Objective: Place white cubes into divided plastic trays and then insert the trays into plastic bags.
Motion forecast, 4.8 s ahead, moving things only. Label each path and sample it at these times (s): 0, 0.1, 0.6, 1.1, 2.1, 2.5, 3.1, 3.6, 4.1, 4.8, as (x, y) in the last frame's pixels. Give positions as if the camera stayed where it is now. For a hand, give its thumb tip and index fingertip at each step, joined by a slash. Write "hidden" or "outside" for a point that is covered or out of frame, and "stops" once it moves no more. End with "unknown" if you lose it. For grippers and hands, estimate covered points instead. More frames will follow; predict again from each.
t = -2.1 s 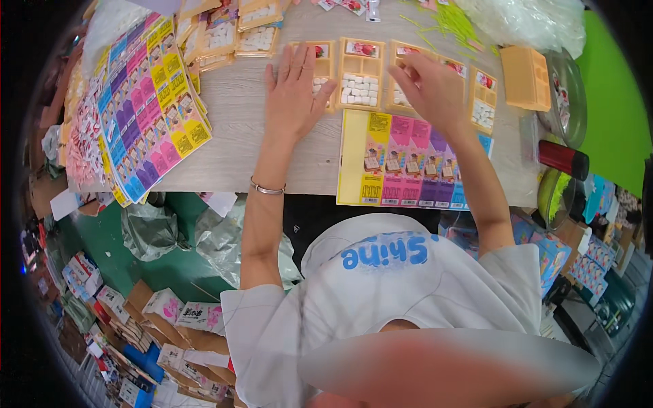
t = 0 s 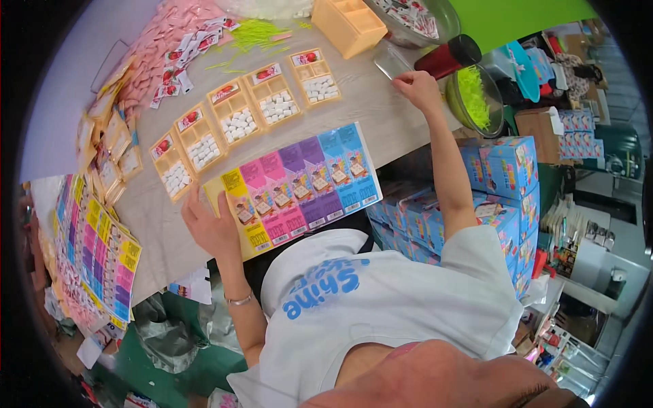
orange divided tray with white cubes: (273, 95) (273, 95) (273, 95) (273, 95) (273, 95) (273, 95) (273, 95) (277, 96) (267, 83) (275, 84)
clear plastic lid: (393, 64) (394, 63) (363, 113) (310, 75) (312, 68) (325, 76) stops
clear plastic lid: hidden hidden hidden hidden (390, 65) (397, 65) (333, 113) (273, 89) (269, 79) (275, 82)
left hand: (219, 192)/(197, 185) (225, 198)/(203, 190) (333, 143)/(316, 120) (298, 77)/(277, 60) (359, 96)/(341, 60) (341, 136)/(337, 117) (322, 123)/(312, 106) (285, 101)/(264, 74) (314, 109)/(284, 74) (337, 128)/(329, 111)
right hand: (396, 82)/(401, 80) (397, 80)/(399, 80) (387, 103)/(383, 111) (328, 76)/(334, 81) (390, 75)/(390, 80) (399, 65)/(404, 65) (353, 96)/(348, 107) (289, 89)/(299, 86) (389, 74)/(392, 69) (403, 63)/(405, 63)

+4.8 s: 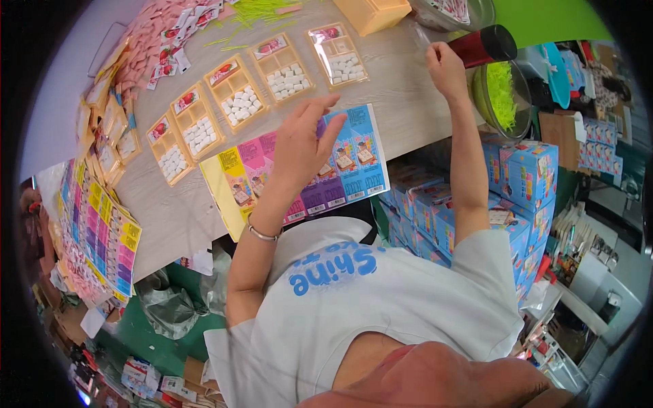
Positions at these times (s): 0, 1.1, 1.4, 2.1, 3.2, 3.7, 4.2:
orange divided tray with white cubes: (236, 93) (236, 93) (228, 77) (228, 73) (237, 83) stops
clear plastic lid: (423, 43) (232, 83) (230, 73) (229, 71) (237, 81) stops
clear plastic lid: hidden hidden hidden hidden (400, 59) (397, 59) (426, 51)
left hand: (343, 117)/(336, 97) (228, 99)/(203, 92) (241, 88)/(228, 72) (265, 76)/(248, 51) (282, 103)/(268, 78) (284, 112)/(277, 91) (331, 102)/(323, 77)
right hand: (428, 46)/(430, 47) (247, 79)/(257, 66) (251, 78)/(262, 65) (349, 47)/(356, 42) (395, 64)/(395, 63) (395, 61)/(397, 62) (425, 58)/(427, 58)

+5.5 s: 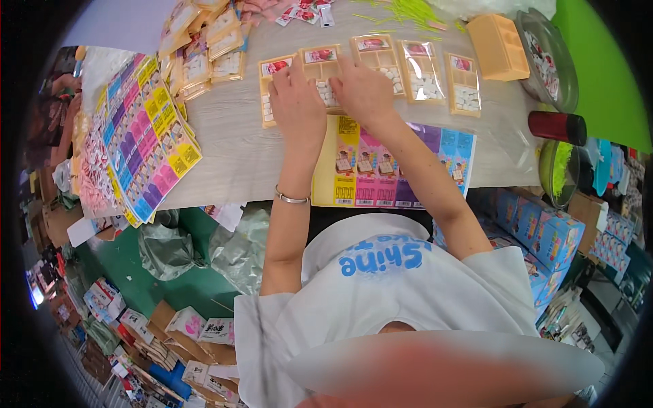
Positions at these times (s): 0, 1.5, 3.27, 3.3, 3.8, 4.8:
clear plastic lid: hidden (366, 111) (281, 94) stops
yellow label sticker: (346, 161) (346, 161) (346, 161) (346, 161) (349, 174) (277, 101)
left hand: (309, 81)/(295, 60) (350, 119)/(343, 104) (334, 131)/(328, 130) (334, 131)/(328, 130) (332, 128)/(326, 128) (267, 103)/(269, 105)
right hand: (336, 81)/(343, 55) (389, 113)/(389, 110) (356, 138)/(345, 122) (356, 138)/(344, 123) (354, 141)/(346, 131) (320, 89)/(321, 67)

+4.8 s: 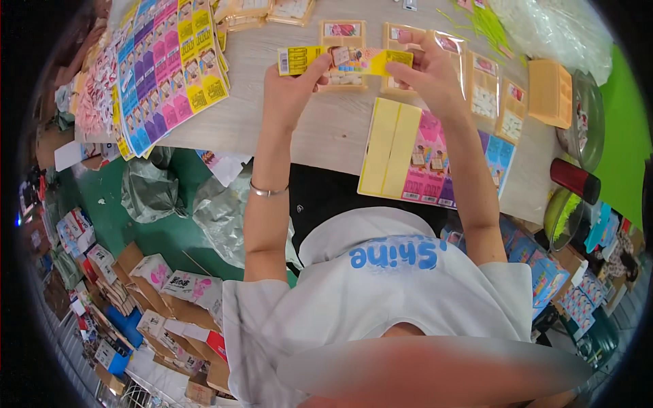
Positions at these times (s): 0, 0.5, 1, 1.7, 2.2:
orange divided tray with white cubes: (343, 56) (343, 56) (341, 57) (394, 102) (443, 131)
clear plastic lid: (343, 54) (343, 54) (341, 55) (393, 99) (447, 131)
yellow label sticker: (345, 61) (345, 43) (340, 44) (370, 95) (417, 138)
left hand: (327, 59)/(324, 63) (326, 48)/(316, 58) (328, 50)/(312, 57) (369, 102)/(370, 81) (418, 143)/(394, 98)
right hand: (388, 65)/(395, 45) (367, 44)/(385, 27) (358, 44)/(379, 24) (409, 90)/(402, 77) (445, 159)/(449, 130)

